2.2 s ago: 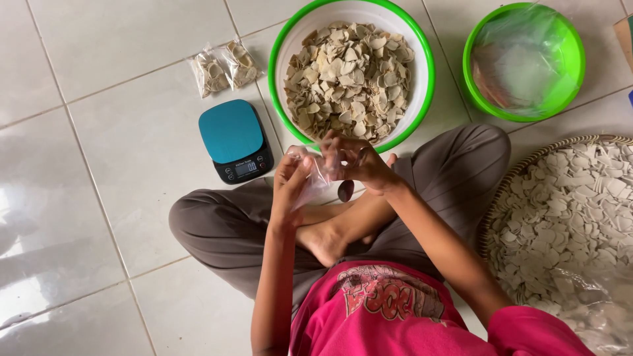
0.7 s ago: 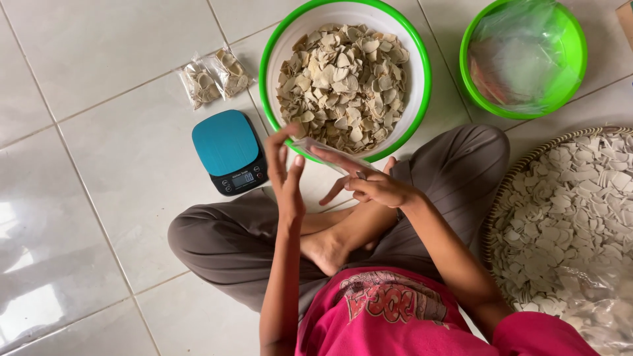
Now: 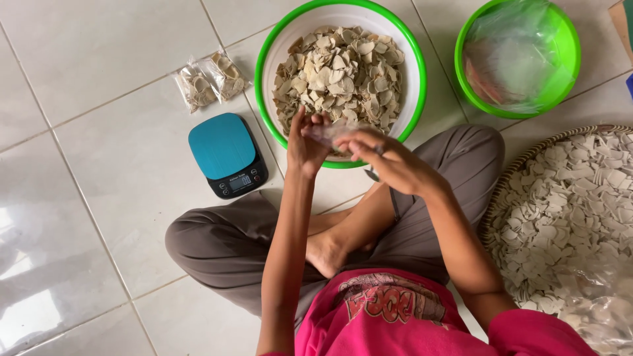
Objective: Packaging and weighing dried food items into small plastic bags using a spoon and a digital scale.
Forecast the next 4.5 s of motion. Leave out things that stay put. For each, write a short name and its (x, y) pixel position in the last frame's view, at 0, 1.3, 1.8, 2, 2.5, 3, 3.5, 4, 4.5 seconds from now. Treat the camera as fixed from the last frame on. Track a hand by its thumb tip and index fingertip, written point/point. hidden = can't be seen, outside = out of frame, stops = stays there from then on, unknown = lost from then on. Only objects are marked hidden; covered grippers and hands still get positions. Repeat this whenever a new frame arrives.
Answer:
small clear plastic bag: (328, 135) (324, 133) (306, 124) (309, 121) (313, 119) (314, 119) stops
metal spoon: (376, 163) (372, 140) (385, 111) (388, 110) (377, 125) (368, 128) (363, 128) (379, 116) (353, 84)
left hand: (303, 107)/(307, 124) (289, 112)/(302, 118) (268, 119)/(292, 120) (266, 120)/(291, 121) (269, 120)/(294, 125) (271, 119)/(297, 124) (272, 119)/(298, 125) (268, 120)/(295, 124) (281, 113)/(300, 113)
right hand: (353, 143)/(335, 142) (346, 125)/(343, 140) (457, 95)/(399, 114) (405, 84)/(390, 111) (379, 109)/(374, 129) (360, 110)/(358, 136) (354, 106)/(352, 131) (377, 82)/(373, 117) (340, 47)/(343, 90)

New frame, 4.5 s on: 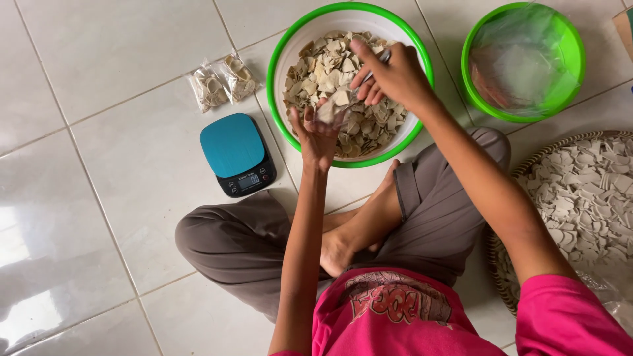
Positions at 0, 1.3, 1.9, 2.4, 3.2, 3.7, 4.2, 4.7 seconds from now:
small clear plastic bag: (326, 113) (323, 109) (325, 110) (322, 110) (332, 100) (319, 115) (316, 102) (311, 101)
metal spoon: (364, 80) (379, 118) (377, 124) (365, 121) (364, 82) (413, 94) (400, 113) (392, 125)
left hand: (293, 110)/(311, 110) (284, 111)/(314, 106) (285, 111)/(309, 122) (285, 112)/(306, 122) (307, 111)/(317, 108) (308, 112)/(310, 101) (318, 112)/(312, 100) (309, 111)/(308, 110)
right hand: (352, 44)/(354, 87) (374, 105)/(389, 129) (372, 102)/(368, 129) (362, 100)/(359, 126) (348, 56)/(357, 91) (468, 72)/(414, 92) (432, 89)/(400, 109) (419, 99)/(389, 124)

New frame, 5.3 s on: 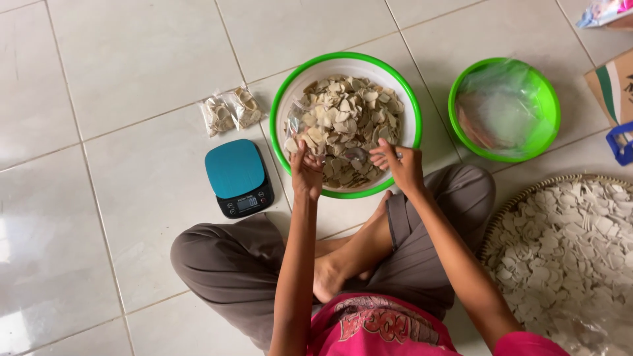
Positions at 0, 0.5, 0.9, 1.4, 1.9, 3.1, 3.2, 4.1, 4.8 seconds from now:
metal spoon: (373, 155) (361, 157) (359, 163) (358, 160) (380, 96) (364, 157) (363, 159) (359, 159) (375, 89)
left hand: (304, 144)/(303, 151) (305, 138)/(302, 132) (309, 144)/(297, 127) (302, 139)/(297, 141) (311, 153)/(300, 129) (311, 144)/(302, 151) (313, 142)/(303, 150) (306, 143)/(301, 151) (309, 149)/(304, 141)
right hand: (380, 140)/(371, 153) (358, 144)/(357, 163) (364, 146)/(363, 165) (358, 136)/(352, 159) (384, 63)/(371, 97) (366, 151)/(368, 161) (365, 155)/(369, 165) (359, 139)/(351, 159) (376, 58)/(361, 92)

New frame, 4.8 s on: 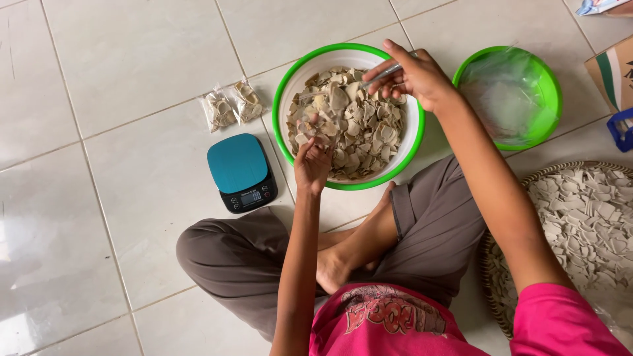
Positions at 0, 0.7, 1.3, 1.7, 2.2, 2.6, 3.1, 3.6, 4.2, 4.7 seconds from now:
small clear plastic bag: (318, 120) (314, 121) (314, 124) (313, 123) (315, 123) (319, 122) (316, 122) (290, 133) (231, 158) (234, 159)
metal spoon: (381, 76) (380, 108) (372, 148) (367, 151) (369, 144) (378, 81) (387, 93) (380, 145) (370, 152) (371, 153)
left hand: (313, 140)/(308, 132) (320, 139)/(313, 153) (319, 134)/(313, 137) (318, 134)/(313, 135) (316, 134)/(312, 135) (321, 141)/(309, 120) (320, 137)/(317, 130) (298, 141)/(281, 133) (234, 160)/(227, 163) (218, 157)/(206, 154)
right hand: (382, 44)/(366, 79) (409, 83)/(380, 104) (370, 124)/(367, 148) (363, 133)/(359, 155) (372, 115)/(365, 142) (391, 44)/(372, 80) (422, 81)/(390, 88) (396, 130)/(376, 142) (387, 131)/(371, 147) (389, 131)/(372, 148)

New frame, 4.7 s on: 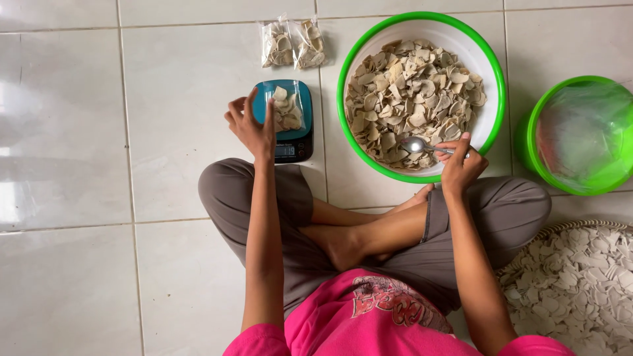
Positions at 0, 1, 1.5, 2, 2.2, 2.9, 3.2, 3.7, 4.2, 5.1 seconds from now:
small clear plastic bag: (285, 107) (289, 108) (304, 107) (358, 93) (383, 87) (394, 100) (389, 100) (399, 102) (400, 102) (364, 99)
metal spoon: (433, 149) (435, 148) (428, 142) (428, 144) (419, 148) (415, 142) (428, 142) (487, 109) (474, 103) (454, 137)
left hand: (269, 99)/(257, 91) (277, 109)/(271, 106) (289, 110)/(290, 109) (341, 97)/(338, 93) (399, 112)/(371, 86) (409, 110)/(395, 74) (403, 109)/(392, 84) (398, 126)/(393, 90) (396, 127)/(386, 90) (382, 112)/(356, 82)
right hand: (465, 133)/(436, 145) (465, 133)/(438, 144) (456, 125)/(431, 138) (455, 124)/(426, 139) (441, 126)/(417, 143) (435, 123)/(415, 139) (458, 119)/(425, 138) (538, 74)/(482, 100) (521, 71)/(465, 97) (512, 118)/(459, 130)

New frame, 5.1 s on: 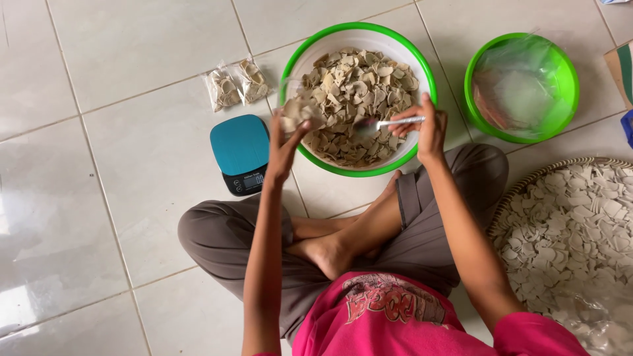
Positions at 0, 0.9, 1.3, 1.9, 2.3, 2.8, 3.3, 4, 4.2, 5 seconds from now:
small clear plastic bag: (300, 113) (242, 142) (242, 143) (243, 143) (238, 139) (260, 123) (309, 101) (336, 98) (334, 98) (228, 119)
metal spoon: (390, 123) (379, 137) (379, 138) (375, 138) (361, 139) (356, 141) (376, 125) (379, 66) (379, 78) (380, 125)
left hand: (316, 119)/(290, 100) (244, 148)/(219, 140) (218, 151)/(211, 143) (227, 146)/(223, 144) (219, 148)/(226, 147) (227, 134)/(240, 130) (326, 115)/(290, 90) (347, 121)/(319, 85) (346, 116)/(318, 81) (240, 125)/(209, 104)
right hand: (430, 92)/(393, 116) (403, 111)/(380, 132) (404, 111)/(381, 132) (402, 112)/(378, 133) (374, 116)/(360, 136) (370, 117)/(355, 139) (395, 93)/(377, 121) (420, 41)/(381, 59) (419, 53)/(381, 73) (411, 106)/(380, 120)

